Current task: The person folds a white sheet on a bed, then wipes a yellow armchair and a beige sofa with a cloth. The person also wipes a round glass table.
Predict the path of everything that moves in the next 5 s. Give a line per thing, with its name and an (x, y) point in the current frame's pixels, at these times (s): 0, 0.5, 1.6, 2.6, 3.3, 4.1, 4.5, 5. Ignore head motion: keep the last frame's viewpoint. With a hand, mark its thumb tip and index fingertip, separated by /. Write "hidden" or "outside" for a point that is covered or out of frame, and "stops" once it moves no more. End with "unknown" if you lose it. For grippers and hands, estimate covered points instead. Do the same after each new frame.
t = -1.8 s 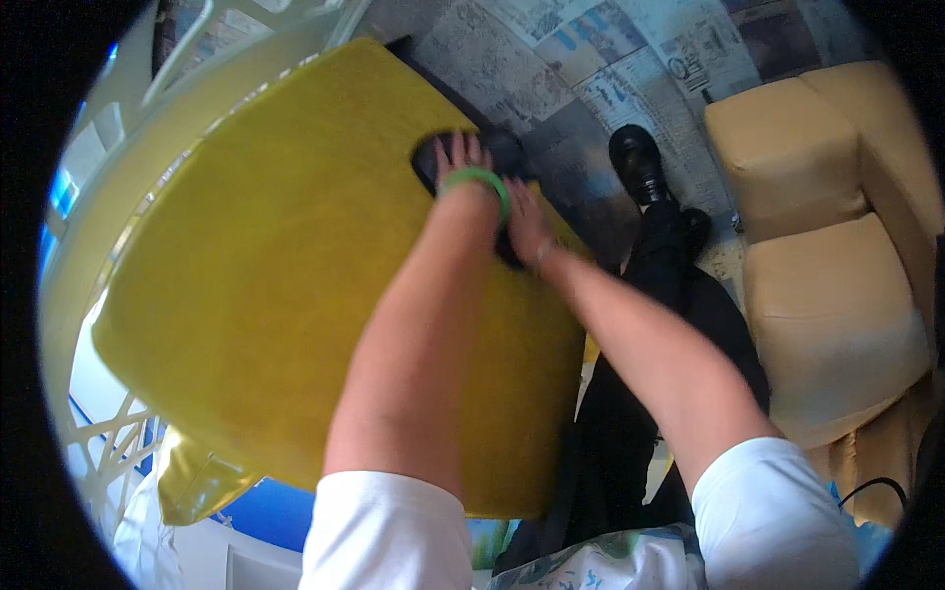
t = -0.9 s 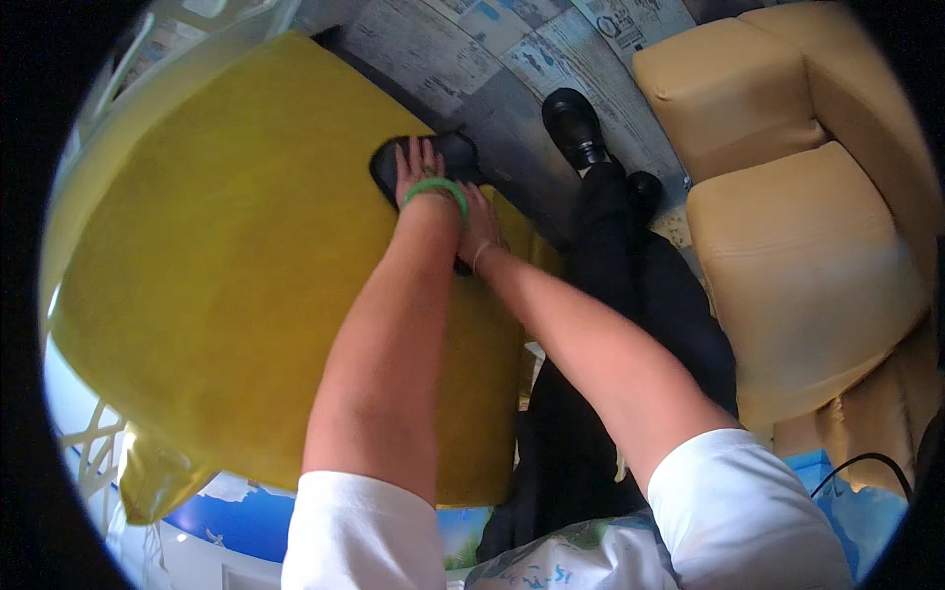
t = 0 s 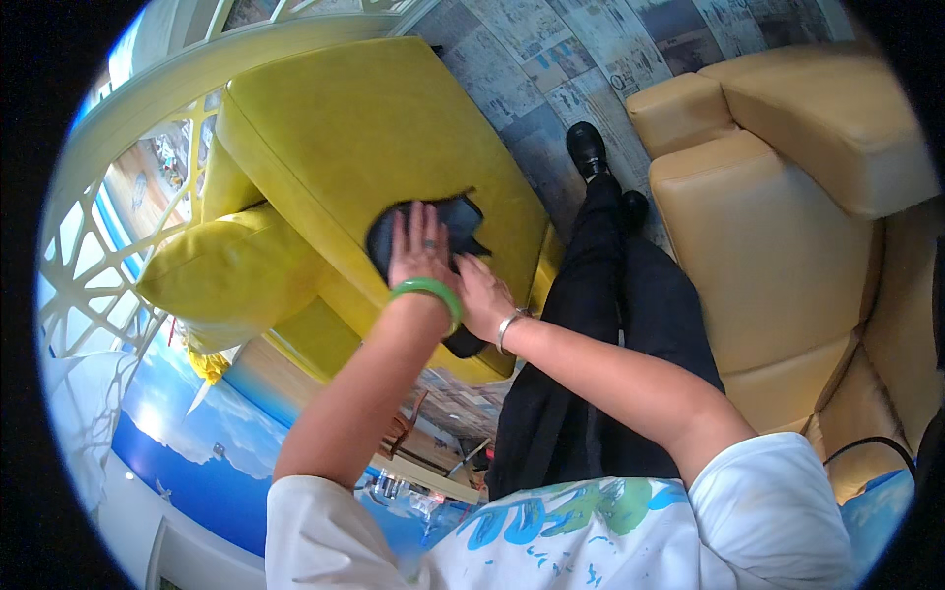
dark blue-grey cloth: (440, 251) (462, 276) (432, 185) (881, 125) hidden hidden hidden hidden
left hand: (446, 263)/(442, 219) (464, 279)/(458, 237) (439, 199)/(427, 166) (861, 112)/(836, 103) unknown
right hand: (447, 280)/(455, 255) (472, 296)/(470, 280) (446, 207)/(452, 193) unknown

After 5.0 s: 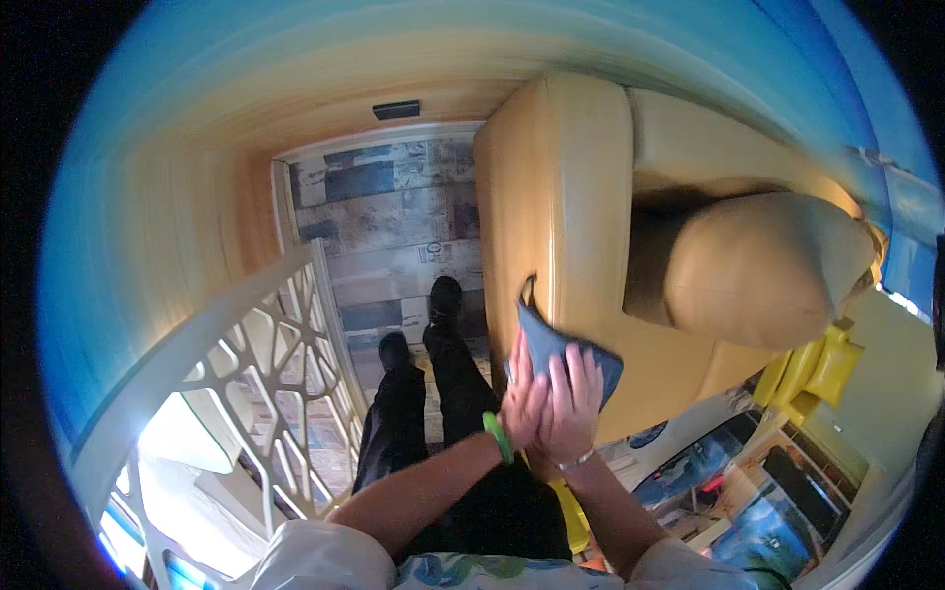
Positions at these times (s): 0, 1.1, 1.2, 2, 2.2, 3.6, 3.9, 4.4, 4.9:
dark blue-grey cloth: (561, 361) (784, 382) (813, 350) (820, 264) (831, 271) (785, 281) (820, 267) (722, 293) (823, 249)
beige leather cushion: (749, 271) (785, 255) (787, 261) (729, 251) (735, 261) (778, 231) (773, 250) (782, 251) (783, 253)
left hand: (540, 374)/(525, 331) (782, 218)/(741, 156) (746, 231)/(717, 182) (669, 263)/(647, 251) (683, 275)/(659, 261) (787, 233)/(796, 188) (784, 238)/(797, 194) (787, 232)/(802, 186) (788, 226)/(787, 168)
right hand: (544, 387)/(554, 356) (779, 401)/(786, 378) (791, 352)/(823, 331) (797, 259)/(812, 236) (824, 251)/(835, 238) (774, 266)/(799, 267) (825, 244)/(828, 251) (715, 289)/(729, 295) (827, 241)/(833, 244)

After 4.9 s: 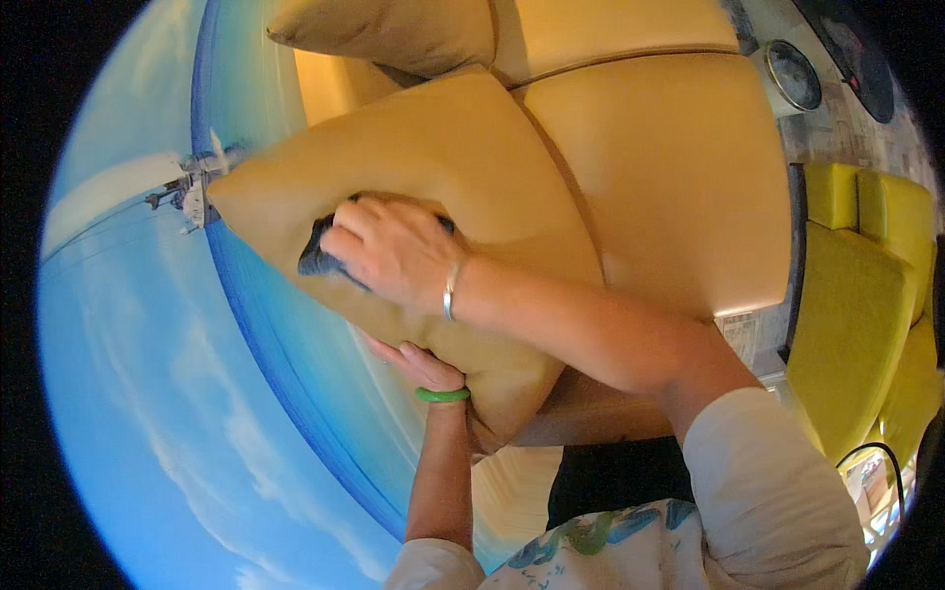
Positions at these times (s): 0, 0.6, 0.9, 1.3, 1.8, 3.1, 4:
dark blue-grey cloth: (362, 240) (343, 212) (472, 90) (456, 181) (476, 179) (502, 380) (502, 299)
beige leather cushion: (428, 236) (408, 241) (434, 236) (428, 236) (434, 247) hidden (419, 270)
left hand: (406, 347)/(364, 322) (331, 311)/(299, 306) (384, 252)/(312, 267) (381, 256)/(311, 274) (382, 241)/(312, 258) unknown
right hand: (352, 263)/(341, 250) (313, 230)/(311, 219) (442, 71)/(450, 64) (450, 209)/(442, 169) (470, 206)/(471, 158) (490, 395)/(514, 355) (481, 329)/(494, 278)

